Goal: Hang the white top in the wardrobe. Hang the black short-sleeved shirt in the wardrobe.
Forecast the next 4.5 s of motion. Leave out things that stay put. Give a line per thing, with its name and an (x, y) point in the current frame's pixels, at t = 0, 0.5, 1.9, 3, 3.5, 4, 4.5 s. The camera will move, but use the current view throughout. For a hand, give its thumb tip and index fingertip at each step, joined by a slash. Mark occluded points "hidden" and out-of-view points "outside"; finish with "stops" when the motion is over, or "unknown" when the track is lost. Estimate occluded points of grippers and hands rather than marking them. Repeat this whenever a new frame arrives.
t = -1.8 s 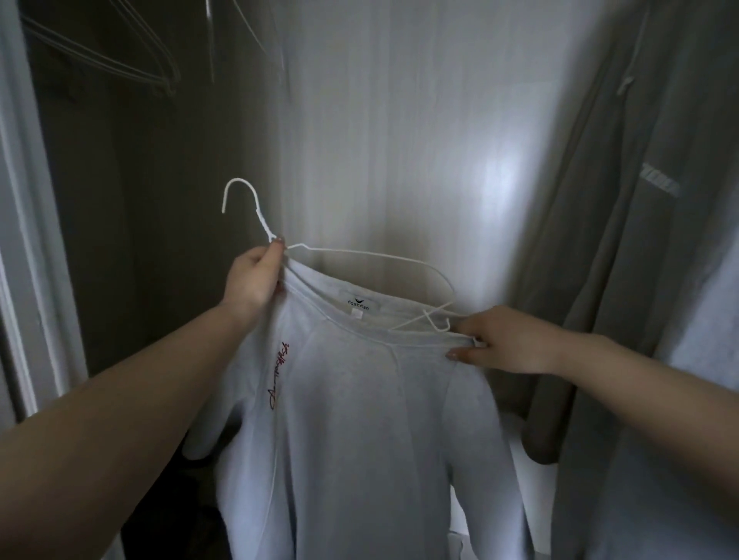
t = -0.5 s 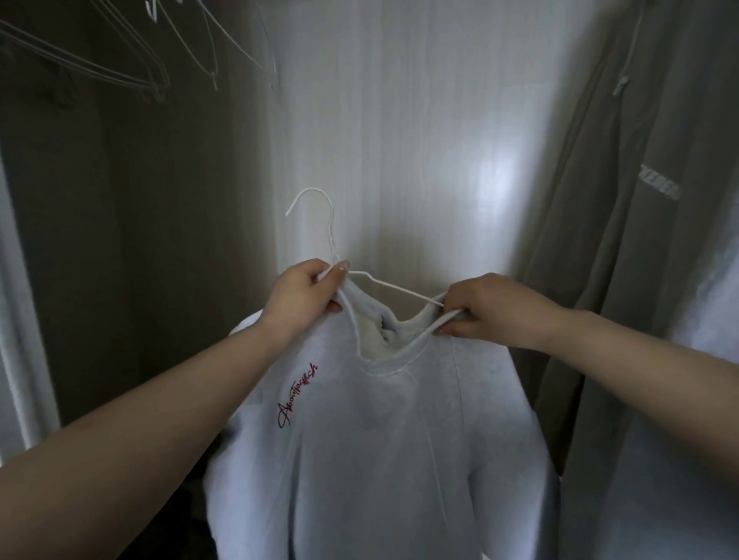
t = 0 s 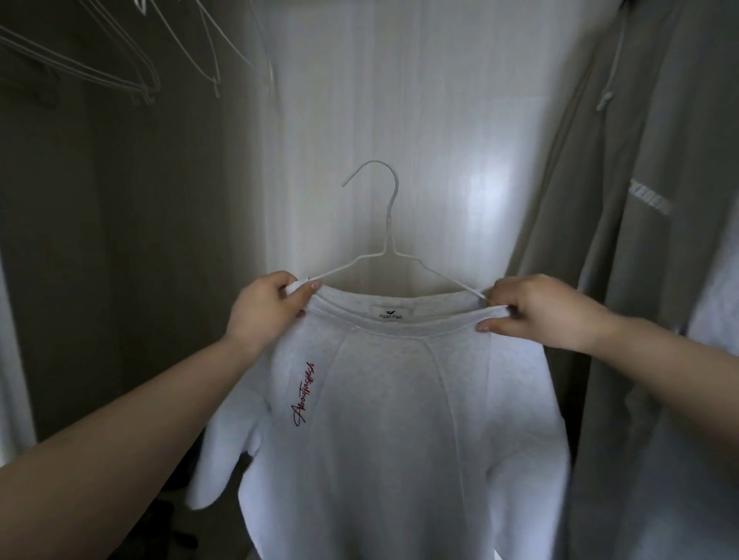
white top with red lettering: (387, 433) (396, 375) (666, 166) (722, 207) hidden hidden hidden
white wire hanger: (389, 266) (409, 180) outside outside hidden hidden hidden
left hand: (317, 278)/(305, 299) (331, 191)/(307, 221) outside outside unknown
right hand: (475, 327)/(486, 318) (493, 265)/(474, 232) outside outside unknown

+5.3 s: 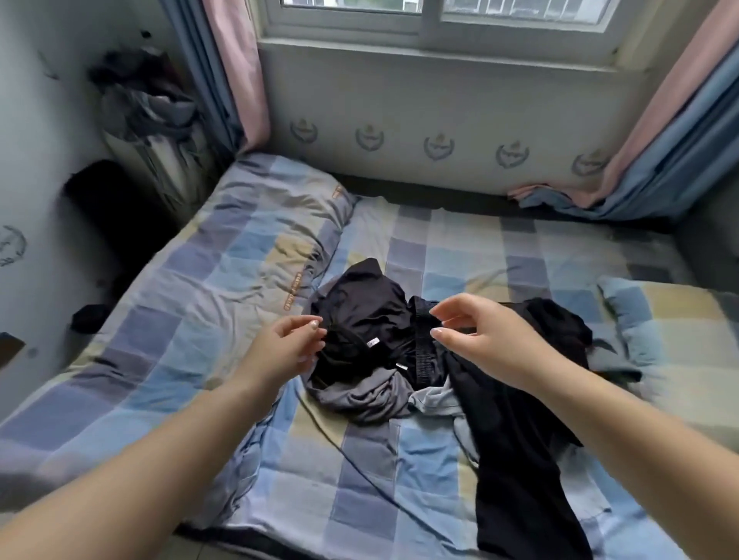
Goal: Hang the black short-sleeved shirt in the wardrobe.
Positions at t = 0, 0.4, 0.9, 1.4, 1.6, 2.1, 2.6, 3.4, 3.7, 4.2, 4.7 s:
black short-sleeved shirt: (360, 318) (360, 318) (360, 318) (340, 314) (342, 297) (351, 253) (341, 298) hidden hidden hidden hidden
left hand: (315, 321)/(323, 322) (299, 338)/(304, 340) (323, 341)/(330, 337) (330, 324)/(326, 325) (321, 309)/(321, 302) (310, 242)/(324, 244) (358, 119)/(385, 158) unknown
right hand: (428, 332)/(427, 317) (371, 363)/(375, 354) (359, 375)/(364, 362) (364, 357)/(367, 350) (377, 351)/(379, 337) (460, 294)/(442, 255) (701, 282)/(667, 261) unknown

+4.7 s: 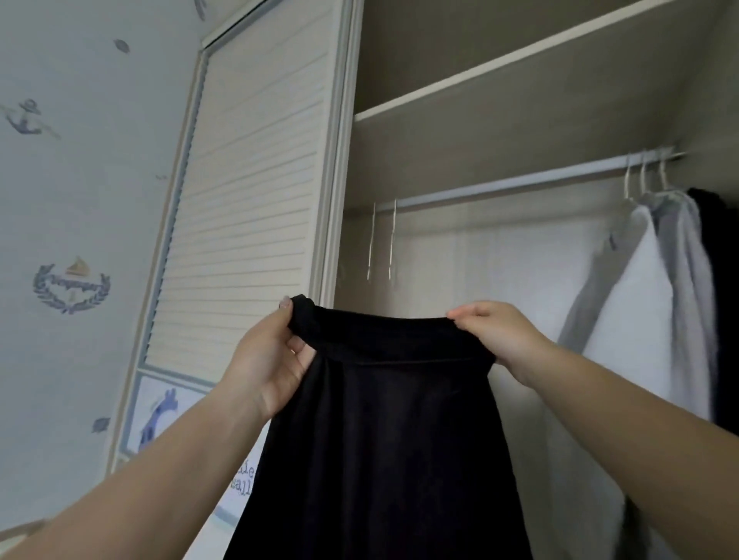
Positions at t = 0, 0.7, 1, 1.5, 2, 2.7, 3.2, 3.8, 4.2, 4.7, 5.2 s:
black short-sleeved shirt: (387, 445) (388, 348) (360, 337) (363, 329) (373, 395) (377, 546) (382, 548) (393, 516) (431, 510) (424, 511) (417, 507)
white wire hanger: (393, 248) (393, 248) (393, 248) (407, 232) (436, 283) (450, 414) (449, 422) (449, 427) (455, 436) (459, 437) (430, 427)
left hand: (295, 300)/(310, 303) (374, 269)/(382, 274) (372, 273)/(379, 275) (374, 273)/(380, 279) (397, 311)/(396, 318) (402, 427)/(402, 430) (389, 423)/(387, 433) (410, 413)/(417, 422) (439, 399)/(441, 407) (442, 393)/(439, 405) (416, 390)/(412, 402)
right hand: (458, 323)/(442, 320) (398, 258)/(410, 255) (378, 252)/(386, 258) (392, 243)/(392, 252) (444, 297)/(439, 305) (499, 411)/(484, 417) (519, 423)/(501, 427) (516, 430)/(498, 431) (509, 453)/(494, 450) (444, 526)/(448, 497) (452, 540)/(464, 527)

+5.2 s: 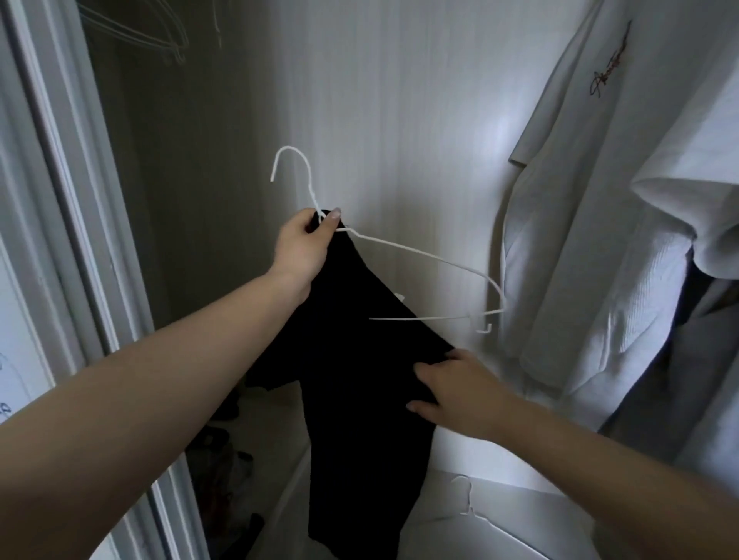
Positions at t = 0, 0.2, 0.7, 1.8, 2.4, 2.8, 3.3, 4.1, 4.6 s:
black short-sleeved shirt: (358, 387) (370, 402) (405, 437) (410, 424) (434, 345) (469, 213) (598, 17) outside outside
white wire hanger: (364, 266) (335, 277) (386, 286) (403, 257) (391, 165) outside outside outside outside
left hand: (336, 211)/(332, 232) (313, 240)/(309, 258) (384, 256)/(368, 280) (332, 257)/(299, 274) (362, 177)/(323, 191) (467, 37)/(435, 69) outside outside outside
right hand: (406, 403)/(418, 382) (456, 367)/(470, 359) (447, 354)/(455, 346) (486, 316)/(493, 293) (471, 226)/(452, 213) (498, 26)/(481, 6) outside outside outside

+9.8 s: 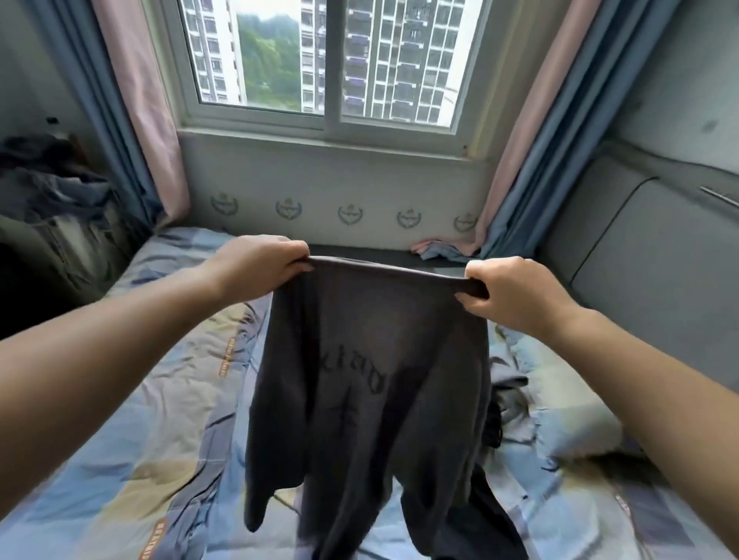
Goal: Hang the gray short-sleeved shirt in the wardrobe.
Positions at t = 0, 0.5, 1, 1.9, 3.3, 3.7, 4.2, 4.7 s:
gray short-sleeved shirt: (364, 398) (458, 401) (490, 422) hidden hidden hidden hidden hidden
left hand: (312, 262)/(295, 259) (375, 296)/(354, 281) (474, 248)/(450, 261) unknown
right hand: (458, 296)/(477, 290) (607, 296)/(599, 277) outside unknown

